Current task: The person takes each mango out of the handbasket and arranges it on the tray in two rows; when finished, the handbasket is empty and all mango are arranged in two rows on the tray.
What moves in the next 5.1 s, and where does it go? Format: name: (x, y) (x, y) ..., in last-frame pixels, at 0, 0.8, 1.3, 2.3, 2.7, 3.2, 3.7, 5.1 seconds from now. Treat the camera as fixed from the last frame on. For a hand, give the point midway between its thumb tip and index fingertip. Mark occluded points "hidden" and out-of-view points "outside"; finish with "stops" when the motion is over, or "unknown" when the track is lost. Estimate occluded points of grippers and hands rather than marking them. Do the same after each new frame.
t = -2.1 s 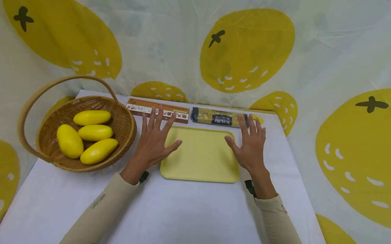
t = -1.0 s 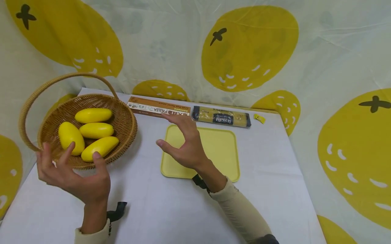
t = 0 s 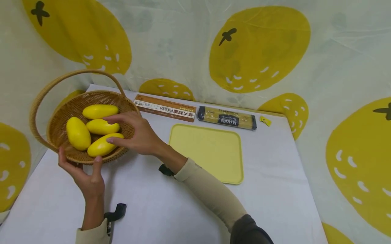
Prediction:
yellow mango: (105, 145) (105, 145) (106, 144) (106, 147) (106, 147) (105, 144) (105, 135) (167, 119)
left hand: (83, 152) (90, 153) stops
right hand: (109, 131) (103, 140) (103, 145) (107, 149) (107, 150) (103, 145) (105, 134) (169, 118)

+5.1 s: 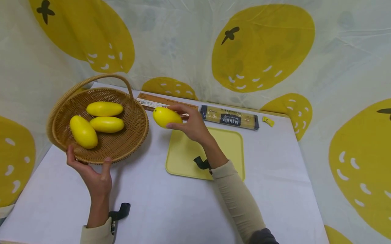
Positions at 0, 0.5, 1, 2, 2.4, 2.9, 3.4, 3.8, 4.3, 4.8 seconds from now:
yellow mango: (167, 118) (181, 122) (184, 127) (186, 129) stops
right hand: (170, 116) (182, 121) (186, 125) (155, 117) (124, 118) (106, 121) (106, 120) (105, 123) (106, 125) (108, 127)

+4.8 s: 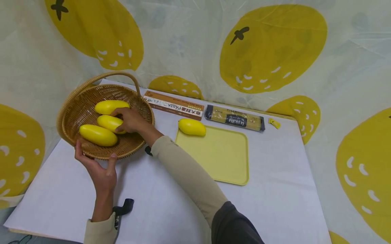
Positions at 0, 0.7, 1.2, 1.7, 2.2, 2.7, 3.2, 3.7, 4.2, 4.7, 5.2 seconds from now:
yellow mango: (112, 124) (116, 124) (120, 122) (124, 120) (141, 124) (170, 128) (196, 132) (221, 131) (229, 135) (232, 134) (232, 138)
right hand: (116, 123) (120, 123) (123, 121) (128, 121) (148, 127) (177, 130) (204, 135) (228, 134) (237, 136) (239, 135) (240, 135)

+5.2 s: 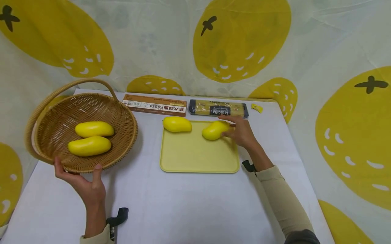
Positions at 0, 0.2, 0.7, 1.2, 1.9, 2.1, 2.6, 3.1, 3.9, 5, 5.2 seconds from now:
yellow mango: (89, 146) (89, 146) (89, 146) (89, 146) (89, 146) (89, 146) (89, 146) (89, 146) (88, 146) (83, 147) (80, 147)
right hand: (224, 126) (223, 128) (220, 126) (215, 124) (171, 124) (154, 126) (109, 138) (84, 142) (86, 143) (82, 148) (81, 147)

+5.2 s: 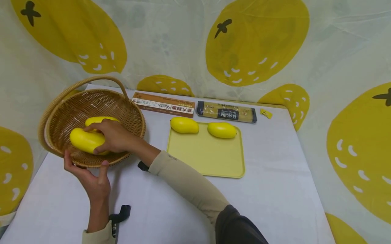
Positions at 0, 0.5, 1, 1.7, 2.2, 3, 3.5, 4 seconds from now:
yellow mango: (89, 142) (96, 133) (113, 133) (147, 131) (171, 137) (183, 151) stops
right hand: (90, 142) (98, 135) (118, 136) (154, 136) (179, 140) (188, 151) (185, 148) (158, 138)

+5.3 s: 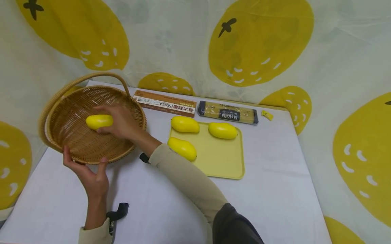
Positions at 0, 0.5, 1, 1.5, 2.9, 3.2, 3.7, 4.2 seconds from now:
yellow mango: (102, 122) (101, 122) (103, 130) (97, 132) (122, 132) (136, 131) (164, 131) (187, 137)
left hand: (88, 150) (88, 150) (88, 150) (88, 150) (88, 150) (87, 150) (84, 147) (78, 147)
right hand: (97, 119) (99, 122) (102, 127) (98, 130) (129, 132) (143, 131) (172, 131) (196, 137)

